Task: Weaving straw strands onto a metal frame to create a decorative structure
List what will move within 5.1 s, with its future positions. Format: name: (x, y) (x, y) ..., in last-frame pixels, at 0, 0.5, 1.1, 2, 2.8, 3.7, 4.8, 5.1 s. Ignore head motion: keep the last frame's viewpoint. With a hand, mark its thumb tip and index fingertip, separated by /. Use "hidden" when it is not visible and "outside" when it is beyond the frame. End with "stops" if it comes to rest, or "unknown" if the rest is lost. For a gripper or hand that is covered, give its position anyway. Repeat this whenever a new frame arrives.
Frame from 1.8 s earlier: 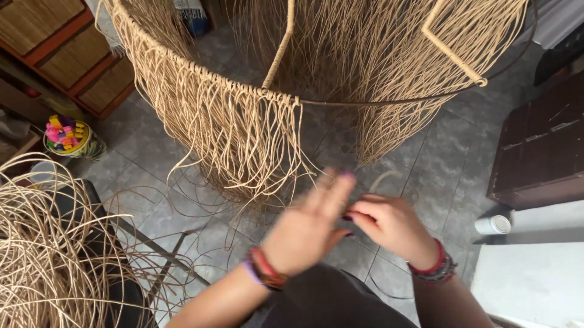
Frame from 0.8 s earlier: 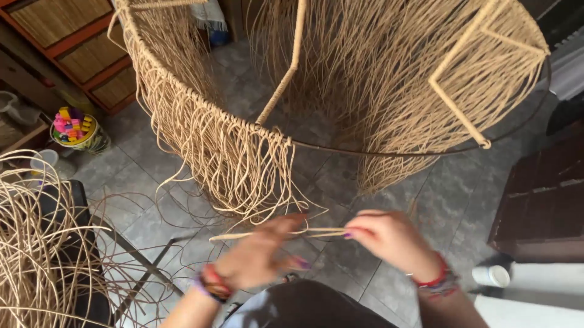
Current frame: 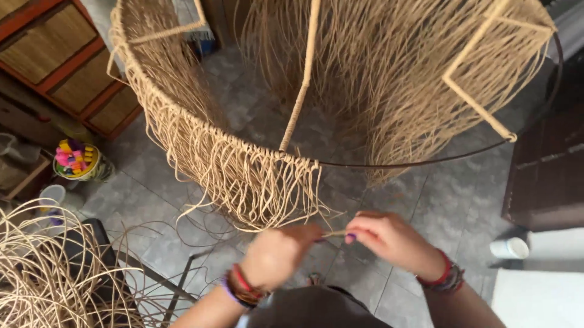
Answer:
long tan straw strand: (334, 234) (328, 217) (336, 222) (372, 174) (355, 148) (376, 193) (357, 185) (362, 190)
left hand: (307, 245)/(323, 238) (287, 214)/(291, 218) (295, 223)/(303, 235) (356, 195)/(357, 197) (370, 173)/(365, 150) (359, 175)/(367, 158) (216, 196)/(208, 185) (347, 191)/(354, 177)
right hand: (350, 234)/(349, 242) (380, 227)/(367, 227) (379, 229)/(382, 234) (388, 192)/(387, 168) (391, 194)/(387, 191) (366, 205)/(361, 207) (360, 200)/(354, 199) (357, 202)/(350, 206)

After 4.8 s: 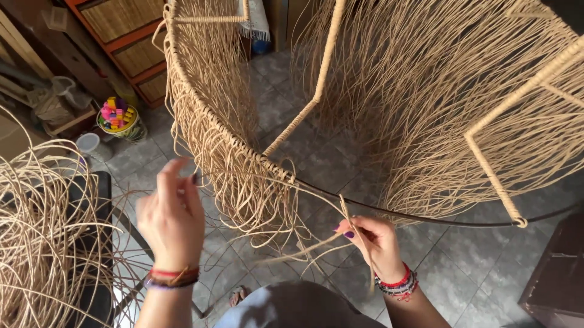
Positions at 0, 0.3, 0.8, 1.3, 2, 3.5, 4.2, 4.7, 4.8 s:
long tan straw strand: (343, 214) (345, 220) (345, 223) (350, 225) (349, 227) (330, 198) (307, 197) (259, 160) (277, 186)
left hand: (199, 181)/(194, 168) (324, 215)/(337, 204) (304, 219)/(330, 208) (300, 214)/(327, 205) (294, 220)/(300, 209) (307, 107)/(301, 146) (276, 217)/(272, 247) (240, 201)/(245, 220) (256, 210)/(257, 225)
right hand: (345, 230)/(339, 227) (338, 232)/(331, 234) (337, 236)/(329, 238) (343, 240)/(333, 242) (342, 244)/(331, 247) (326, 230)/(334, 257) (328, 218)/(330, 200) (331, 201)/(334, 198) (334, 199)/(335, 195)

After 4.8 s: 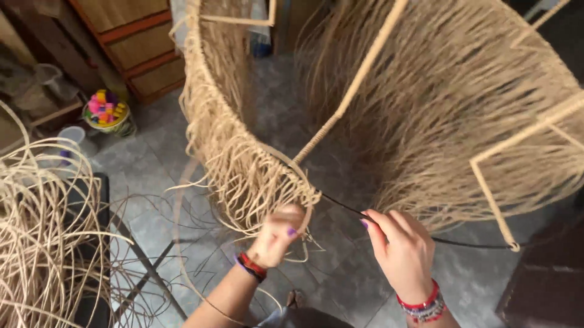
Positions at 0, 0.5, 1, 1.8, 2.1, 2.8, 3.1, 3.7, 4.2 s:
long tan straw strand: (308, 200) (245, 306) hidden hidden hidden hidden hidden hidden hidden
long tan straw strand: hidden hidden hidden hidden outside outside outside outside (167, 278)
left hand: (290, 225)/(285, 239) (267, 239)/(268, 223) outside outside outside outside outside outside outside
right hand: (367, 217)/(366, 212) (347, 228)/(360, 200) outside outside outside outside outside (145, 311)/(153, 327) (252, 277)/(247, 287)

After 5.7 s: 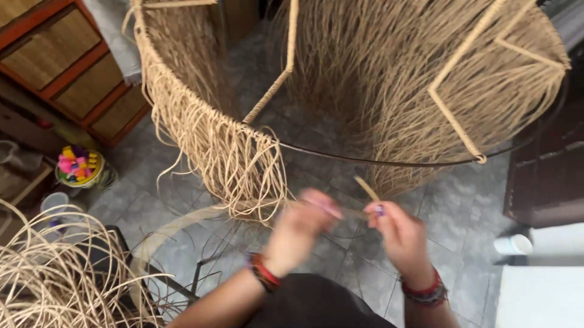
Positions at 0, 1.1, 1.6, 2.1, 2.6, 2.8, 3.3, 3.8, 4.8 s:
long tan straw strand: (351, 213) (328, 200) (339, 208) (346, 208) (347, 204) (348, 221) (352, 219) (332, 208) (324, 209)
left hand: (317, 212)/(330, 215) (280, 175)/(297, 185) (340, 205)/(347, 222) (303, 206)/(295, 227) (262, 213)/(283, 204) (314, 243)/(313, 200) (319, 236)/(325, 218) (298, 219)/(302, 212) (288, 210)/(293, 211)
right hand: (383, 215)/(374, 218) (374, 219)/(360, 227) (353, 217)/(352, 237) (384, 225)/(377, 230) (420, 223)/(414, 224) (390, 228)/(380, 229) (389, 223)/(381, 227) (371, 214)/(366, 218) (364, 212)/(361, 221)

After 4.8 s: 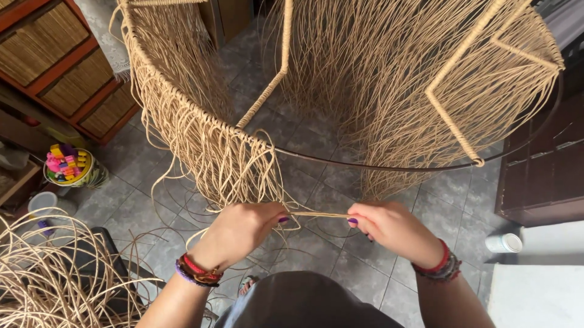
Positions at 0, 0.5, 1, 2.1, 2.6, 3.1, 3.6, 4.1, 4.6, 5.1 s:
long tan straw strand: (318, 215) (334, 205) (314, 159) (364, 186) (366, 179) (370, 184) (363, 187) (351, 181) (342, 179) (330, 193)
left hand: (280, 216)/(286, 217) (301, 223)/(305, 192) (331, 178)/(326, 157) (331, 190)/(349, 189) (280, 187)/(275, 198) (266, 157)/(246, 166) (254, 178)/(243, 187) (218, 181)/(234, 168) (264, 176)/(272, 163) (348, 184)/(351, 169)
right hand: (358, 218)/(354, 227) (382, 196)/(368, 195) (347, 170)/(348, 158) (365, 203)/(358, 205) (367, 201)/(364, 209) (371, 201)/(370, 211) (373, 202)/(369, 211) (366, 200)/(349, 203) (349, 201)/(340, 206) (354, 190)/(345, 181)

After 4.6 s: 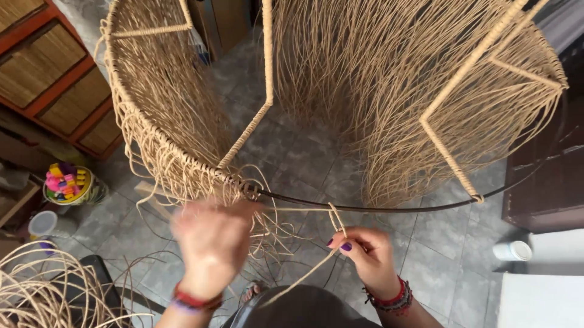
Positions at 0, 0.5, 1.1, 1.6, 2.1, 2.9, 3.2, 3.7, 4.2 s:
long tan straw strand: (334, 217) (319, 237) (319, 200) (316, 199) (319, 218) (325, 231) (312, 235) (278, 215) (285, 256)
left hand: (250, 220)/(257, 208) (335, 237)/(338, 217) (308, 170)/(312, 171) (308, 165)/(310, 166) (277, 145)/(286, 187) (283, 267)/(313, 273) (272, 255)/(277, 283) (259, 260)/(272, 272) (279, 235)/(298, 207)
right hand: (342, 239)/(333, 244) (346, 233)/(336, 221) (325, 229)/(319, 223) (321, 228)/(310, 227) (323, 234)/(329, 262) (321, 260)/(319, 270) (339, 261)/(333, 245) (340, 224)/(336, 214) (346, 218)/(340, 200)

